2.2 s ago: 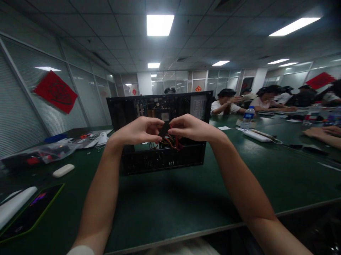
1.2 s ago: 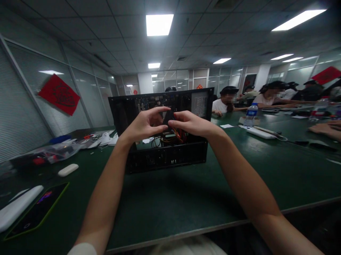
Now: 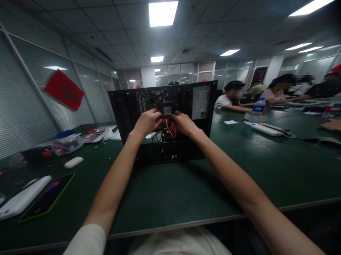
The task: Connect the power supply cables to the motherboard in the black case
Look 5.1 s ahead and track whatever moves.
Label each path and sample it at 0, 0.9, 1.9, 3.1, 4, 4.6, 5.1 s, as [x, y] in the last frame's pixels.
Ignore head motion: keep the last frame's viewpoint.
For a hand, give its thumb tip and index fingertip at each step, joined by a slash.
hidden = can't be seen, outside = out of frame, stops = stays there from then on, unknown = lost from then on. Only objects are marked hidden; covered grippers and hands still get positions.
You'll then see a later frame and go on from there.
multicolored power cable bundle with connector: [170, 125] [170, 133] [169, 133] stops
left hand: [161, 121]/[162, 119] [166, 132]/[168, 133] [163, 131]/[165, 132] [165, 131]/[166, 132] [165, 130]/[165, 132] [165, 130]/[165, 131] [162, 132]/[161, 135]
right hand: [174, 122]/[170, 121] [175, 132]/[173, 131] [175, 134]/[174, 131] [169, 130]/[168, 128] [174, 129]/[173, 130] stops

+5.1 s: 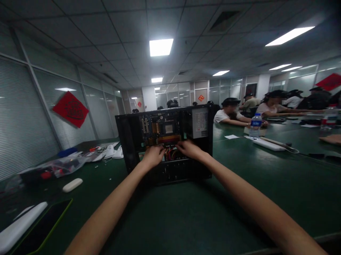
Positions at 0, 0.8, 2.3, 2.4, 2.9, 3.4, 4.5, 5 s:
black open computer case: [167, 144] [168, 144] [203, 140] [206, 139] [208, 138] [207, 139] [195, 136] [171, 143]
multicolored power cable bundle with connector: [170, 152] [180, 149] stops
left hand: [165, 149]/[165, 152] [137, 168]/[132, 157] [236, 190]/[198, 157] [243, 189]/[203, 156] [247, 194]/[209, 157] [228, 163]/[226, 157] [183, 160]/[182, 155] [151, 167]/[150, 163]
right hand: [176, 146]/[177, 148] [203, 154]/[200, 146] [201, 143]/[200, 141] [206, 142]/[204, 141] [212, 141]/[214, 143] [226, 135]/[225, 134] [228, 144]/[229, 143] [211, 152]/[212, 150]

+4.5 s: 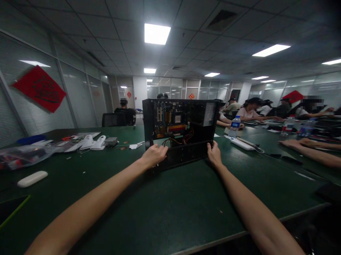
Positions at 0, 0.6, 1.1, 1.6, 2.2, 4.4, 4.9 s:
black open computer case: [180, 132] [155, 137] [145, 139] [145, 138] [143, 142] stops
multicolored power cable bundle with connector: [183, 137] [183, 137] [183, 137] [172, 140] [156, 144] [152, 153] [155, 149]
left hand: [165, 155]/[164, 151] [130, 161]/[130, 157] [119, 163]/[121, 161] [121, 169]/[125, 160] [138, 151]/[141, 144] [143, 163]/[149, 153] [147, 157]/[153, 148]
right hand: [209, 142]/[210, 141] [193, 149]/[194, 147] [191, 150]/[192, 151] unknown

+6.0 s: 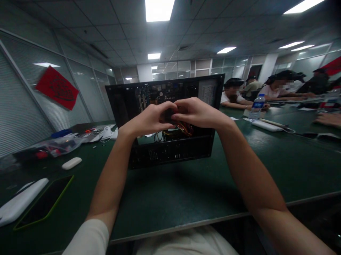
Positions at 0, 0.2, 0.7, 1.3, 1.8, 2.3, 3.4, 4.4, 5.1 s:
left hand: [173, 127]/[177, 113] [173, 128]/[178, 111] [176, 126]/[180, 108] [170, 122]/[180, 105] [170, 124]/[180, 106] [170, 124]/[177, 106] [169, 122]/[174, 107] [174, 123]/[174, 112] [178, 126]/[178, 108]
right hand: [170, 120]/[170, 118] [170, 118]/[169, 114] [169, 118]/[170, 113] [169, 115]/[169, 110] [170, 115]/[171, 112] [170, 115]/[167, 110] [169, 121]/[164, 107] [171, 121]/[163, 109] [173, 123]/[166, 108]

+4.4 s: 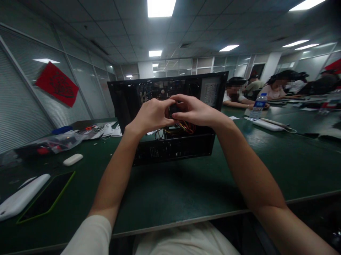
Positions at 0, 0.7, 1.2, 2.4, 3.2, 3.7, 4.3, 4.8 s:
multicolored power cable bundle with connector: [182, 123] [184, 121] [183, 123] [184, 123] [185, 123] [185, 118] [180, 112] [174, 115]
left hand: [176, 120]/[176, 108] [180, 123]/[181, 105] [178, 126]/[177, 109] [176, 123]/[176, 108] [178, 120]/[178, 105] [178, 110]/[181, 97] [172, 104]/[174, 97] [167, 107]/[168, 104]
right hand: [173, 118]/[166, 106] [175, 119]/[168, 104] [177, 123]/[168, 108] [176, 121]/[169, 108] [179, 120]/[170, 104] [177, 110]/[173, 99] [182, 102]/[170, 92] [177, 106]/[167, 101]

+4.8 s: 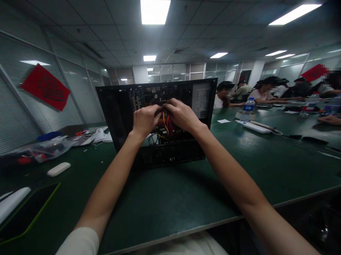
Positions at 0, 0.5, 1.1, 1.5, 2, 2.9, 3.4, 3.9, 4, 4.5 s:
multicolored power cable bundle with connector: [167, 120] [165, 128] [166, 135] stops
left hand: [160, 113]/[160, 110] [161, 124]/[163, 124] [161, 132]/[163, 133] [159, 131]/[161, 132] [158, 132]/[160, 132] [161, 133]/[161, 135] stops
right hand: [169, 112]/[160, 107] [171, 125]/[168, 124] [170, 132]/[170, 131] [170, 133]/[169, 131] [168, 133]/[168, 133] [166, 131]/[165, 132] [166, 131]/[166, 131] [166, 132]/[166, 131] [165, 132]/[166, 131] [165, 131]/[165, 128]

